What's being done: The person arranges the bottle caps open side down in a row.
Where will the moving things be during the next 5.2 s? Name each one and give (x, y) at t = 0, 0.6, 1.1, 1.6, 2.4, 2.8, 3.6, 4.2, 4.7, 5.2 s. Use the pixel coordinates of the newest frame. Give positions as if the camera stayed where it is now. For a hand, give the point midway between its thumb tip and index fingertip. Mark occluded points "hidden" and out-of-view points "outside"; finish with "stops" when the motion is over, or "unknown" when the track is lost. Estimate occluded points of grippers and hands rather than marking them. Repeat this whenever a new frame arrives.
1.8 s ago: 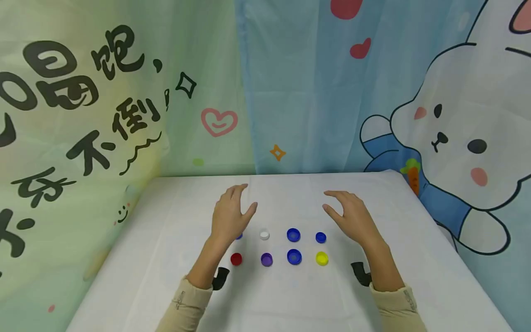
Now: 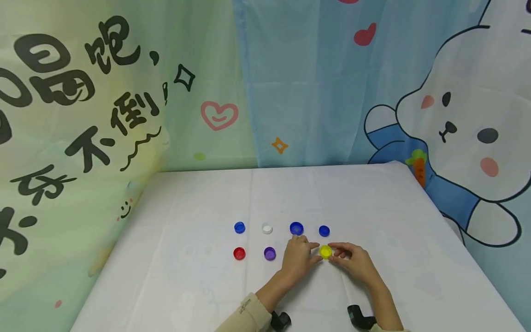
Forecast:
yellow bottle cap: (325, 252) (325, 250) (327, 244) (328, 236) (328, 229) (326, 229) (327, 231) (325, 232) (324, 228) (325, 225)
left hand: (326, 248) (326, 249) (327, 243) (329, 235) (327, 229) (326, 229) (324, 230) (324, 232) (324, 227) (325, 224)
right hand: (334, 248) (333, 249) (334, 244) (336, 236) (336, 230) stops

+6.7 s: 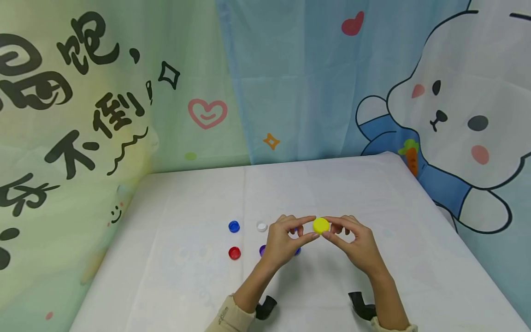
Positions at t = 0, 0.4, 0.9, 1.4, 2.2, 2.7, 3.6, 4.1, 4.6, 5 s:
yellow bottle cap: (321, 226) (322, 225) (322, 234) (322, 241) stops
large blue bottle cap: (297, 251) (297, 251) (297, 251) (297, 251) (297, 251) (297, 251) (297, 251) (292, 245) (293, 244) (295, 236)
left hand: (322, 224) (323, 224) (324, 233) (324, 239) (323, 243) (317, 235) (297, 242) (296, 243) (297, 241) (299, 234)
right hand: (328, 225) (329, 225) (329, 234) (328, 240) (328, 243) (324, 240) (303, 241) (302, 243) (302, 242) (304, 235)

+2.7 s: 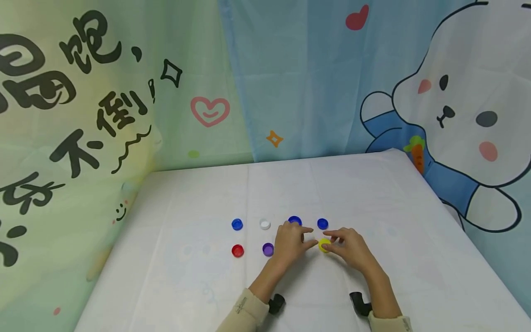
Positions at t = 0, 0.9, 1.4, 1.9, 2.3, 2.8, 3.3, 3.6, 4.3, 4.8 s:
large blue bottle cap: (297, 247) (297, 247) (295, 244) (296, 243) (298, 235) (304, 227) (306, 226) (304, 227) stops
left hand: (320, 234) (300, 240) (299, 241) (300, 239) (302, 232) (306, 227) (306, 222) (301, 223) stops
right hand: (327, 238) (306, 239) (305, 241) (305, 240) (307, 234) (312, 227) stops

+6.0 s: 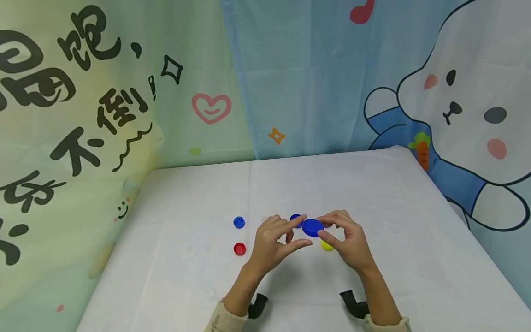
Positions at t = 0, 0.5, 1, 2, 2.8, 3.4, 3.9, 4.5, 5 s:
large blue bottle cap: (313, 228) (311, 228) (303, 232) (298, 244) stops
purple bottle cap: hidden hidden hidden hidden hidden (270, 247) (270, 246) (275, 229) (277, 227)
left hand: (313, 229) (312, 229) (305, 231) (300, 244) (289, 235) (274, 242) (274, 244) (280, 229) (282, 228)
right hand: (322, 226) (321, 227) (312, 231) (306, 243) (303, 238) (279, 243) (279, 244) (283, 229) (287, 228)

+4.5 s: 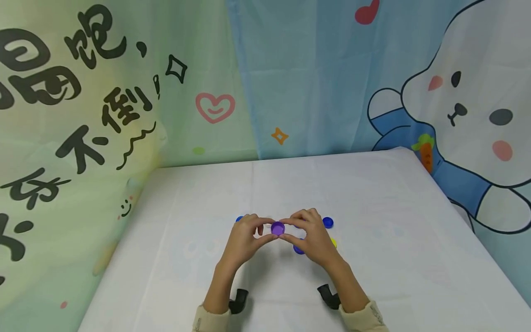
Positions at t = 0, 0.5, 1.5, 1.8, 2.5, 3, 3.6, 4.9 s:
purple bottle cap: (278, 229) (280, 227) (281, 228) (281, 225) (285, 228) (287, 226) (279, 226) (268, 244)
left hand: (283, 229) (285, 228) (284, 227) (283, 224) (288, 227) (289, 226) (283, 227) (273, 242)
right hand: (286, 229) (290, 228) (290, 230) (291, 226) (295, 227) (295, 226) (287, 227) (277, 242)

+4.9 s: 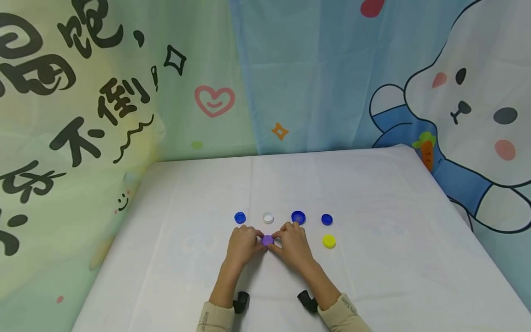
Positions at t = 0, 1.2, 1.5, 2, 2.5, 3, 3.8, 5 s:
red bottle cap: hidden (240, 244) (240, 244) (241, 241) (252, 227) (270, 225) (277, 230) (281, 229)
left hand: (272, 239) (245, 234) (244, 243) (246, 240) (257, 228) (275, 226) (277, 228) (282, 228)
right hand: (276, 239) (251, 236) (250, 241) (251, 239) (262, 227) (280, 225) (285, 230) (290, 228)

